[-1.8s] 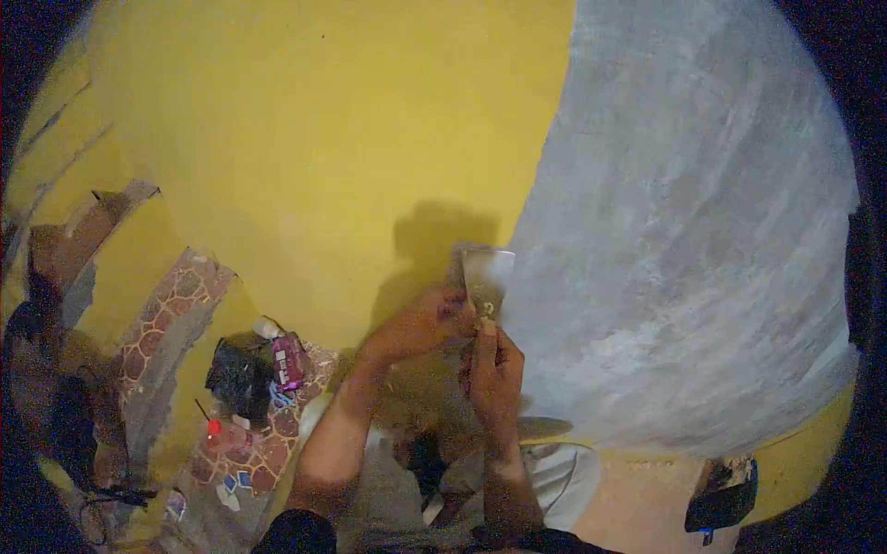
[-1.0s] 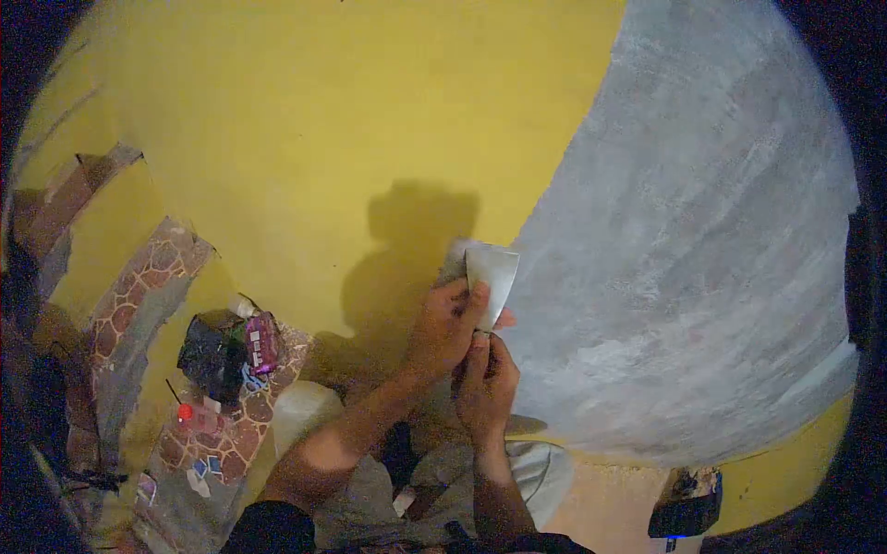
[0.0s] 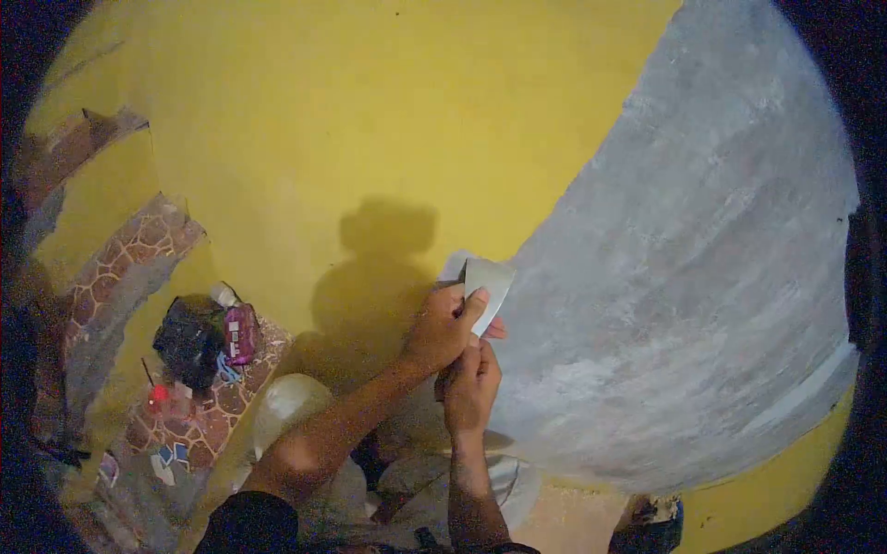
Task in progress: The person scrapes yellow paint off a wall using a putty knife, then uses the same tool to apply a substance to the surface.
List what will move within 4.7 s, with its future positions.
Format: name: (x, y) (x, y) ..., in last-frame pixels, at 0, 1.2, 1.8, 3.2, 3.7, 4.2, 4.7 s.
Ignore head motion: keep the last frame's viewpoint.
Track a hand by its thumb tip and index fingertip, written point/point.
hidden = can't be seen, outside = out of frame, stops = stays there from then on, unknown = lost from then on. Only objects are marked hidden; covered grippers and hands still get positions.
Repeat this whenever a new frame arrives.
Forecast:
metal putty knife: (482, 309) (474, 287) (462, 301) (462, 302) (494, 252) (467, 303) (454, 297)
left hand: (487, 288)/(492, 307) (471, 277)/(459, 293) (467, 278)/(462, 311) (469, 281)/(470, 307) (497, 228)/(489, 259) (466, 284)/(463, 311) (463, 269)/(451, 298)
right hand: (473, 338)/(453, 346) (470, 315)/(449, 325) (455, 327)/(435, 326) (453, 329)/(438, 330) (478, 286)/(450, 288) (462, 330)/(440, 332) (439, 317)/(421, 320)

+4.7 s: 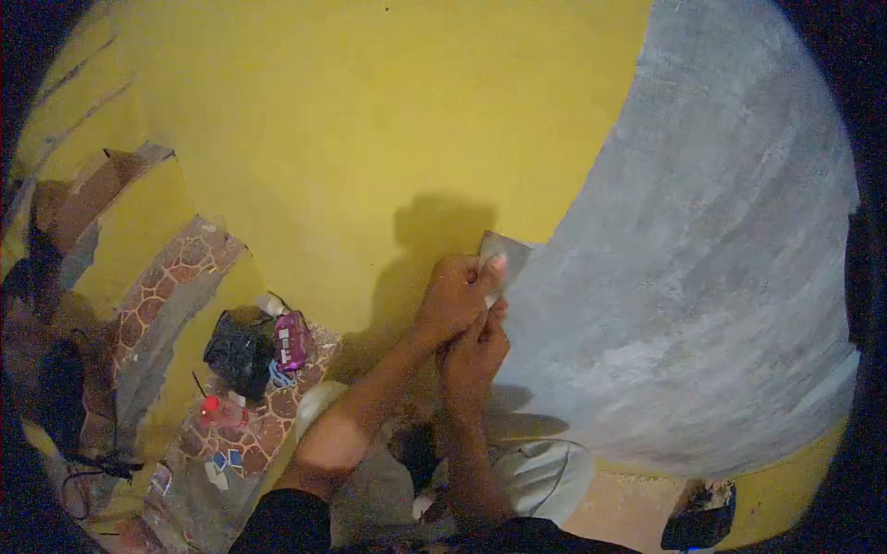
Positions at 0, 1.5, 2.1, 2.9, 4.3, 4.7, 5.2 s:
metal putty knife: (493, 285) (519, 254) (518, 293) (535, 323) (522, 295) (524, 297) (524, 283)
left hand: (499, 256)/(491, 287) (511, 241)/(510, 270) (517, 272)/(522, 304) (520, 285)/(540, 311) (525, 285)/(530, 304) (529, 281)/(535, 310) (523, 265)/(528, 293)
right hand: (480, 308)/(464, 312) (513, 287)/(508, 283) (520, 313)/(495, 327) (538, 358)/(520, 354) (522, 329)/(519, 312) (527, 331)/(514, 323) (523, 320)/(514, 303)

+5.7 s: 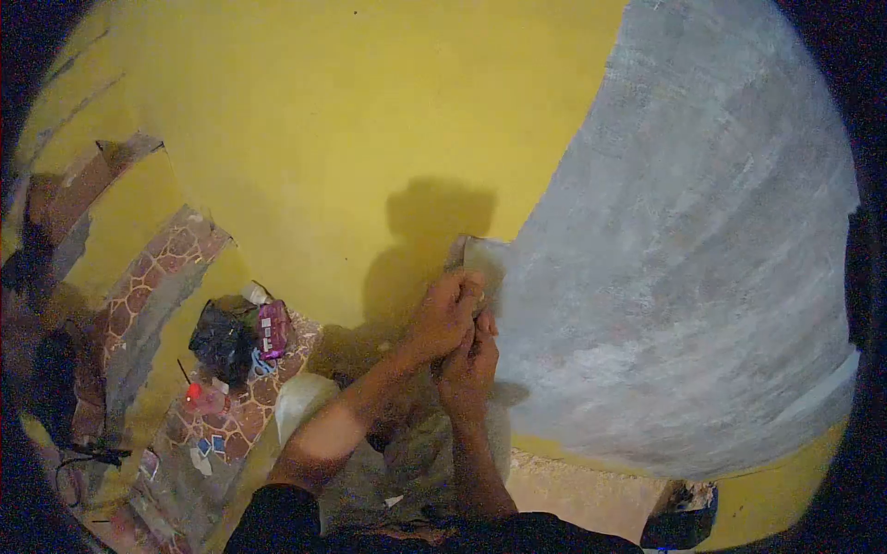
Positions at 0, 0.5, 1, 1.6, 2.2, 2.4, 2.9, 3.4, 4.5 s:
metal putty knife: (480, 288) (475, 288) (477, 289) (462, 284) (473, 285) (469, 288) (465, 287) (456, 279) (486, 233)
left hand: (481, 281)/(483, 305) (481, 264)/(463, 280) (477, 267)/(477, 291) (473, 263)/(470, 293) (472, 263)/(464, 284) (469, 271)/(469, 299) (473, 263)/(469, 295) (460, 253)/(456, 280) (480, 208)/(491, 246)
right hand: (462, 324)/(456, 313) (459, 313)/(454, 300) (469, 318)/(473, 300) (448, 310)/(438, 306) (469, 311)/(462, 298) (459, 318)/(446, 316) (454, 304)/(441, 301) (452, 301)/(437, 286) (487, 256)/(467, 263)

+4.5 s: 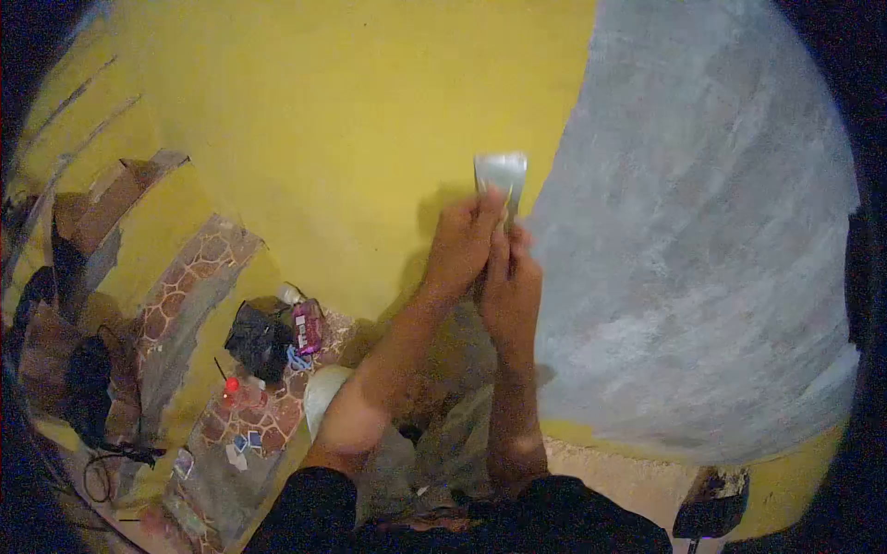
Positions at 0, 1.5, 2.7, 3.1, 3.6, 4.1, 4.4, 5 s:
metal putty knife: (500, 208) (522, 266) (517, 233) (523, 263) (512, 266) (525, 262) (527, 262) (530, 270)
left hand: (493, 185)/(507, 221) (490, 242)/(504, 259) (519, 223)/(527, 247) (497, 247)/(512, 248) (514, 256)/(520, 273) (526, 244)/(533, 264) (530, 241)/(534, 269) (533, 247)/(533, 271)
right hand: (503, 228)/(486, 237) (516, 291)/(502, 308) (518, 252)/(510, 278) (534, 296)/(528, 296) (521, 297)/(513, 297) (535, 297)/(520, 310) (535, 292)/(520, 316) (533, 302)/(523, 319)

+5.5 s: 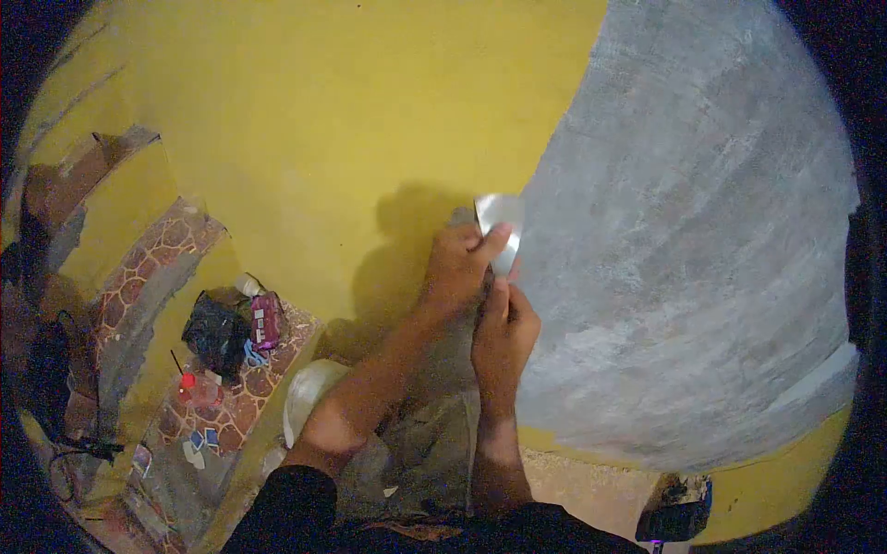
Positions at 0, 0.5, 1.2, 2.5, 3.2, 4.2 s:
metal putty knife: (500, 249) (480, 277) (449, 280) (471, 269) (483, 206) (463, 264)
left hand: (510, 234)/(505, 257) (484, 258)/(481, 277) (447, 263)/(447, 276) (471, 248)/(479, 280) (479, 173)/(494, 220) (433, 227)/(431, 241)
right hand: (502, 279)/(488, 299) (476, 308)/(466, 317) (446, 309)/(429, 302) (464, 305)/(447, 315) (489, 242)/(468, 250) (456, 296)/(436, 318)

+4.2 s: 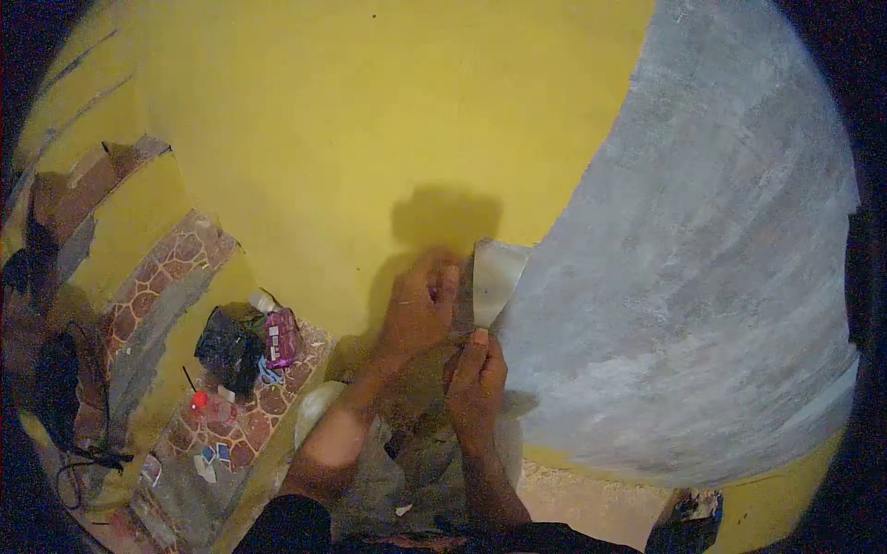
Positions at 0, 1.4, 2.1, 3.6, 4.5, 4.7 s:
metal putty knife: (488, 298) (486, 296) (483, 290) (489, 253) (506, 304) (508, 304)
left hand: (458, 260)/(455, 273) (484, 275)/(496, 313) (487, 260)/(480, 304) (477, 218)/(498, 253) (458, 345)/(449, 336) (468, 327)/(462, 316)
right hand: (480, 333)/(458, 353) (472, 326)/(458, 323) (466, 322)/(445, 306) (491, 285)/(478, 277) (504, 338)/(487, 354) (503, 337)/(486, 353)

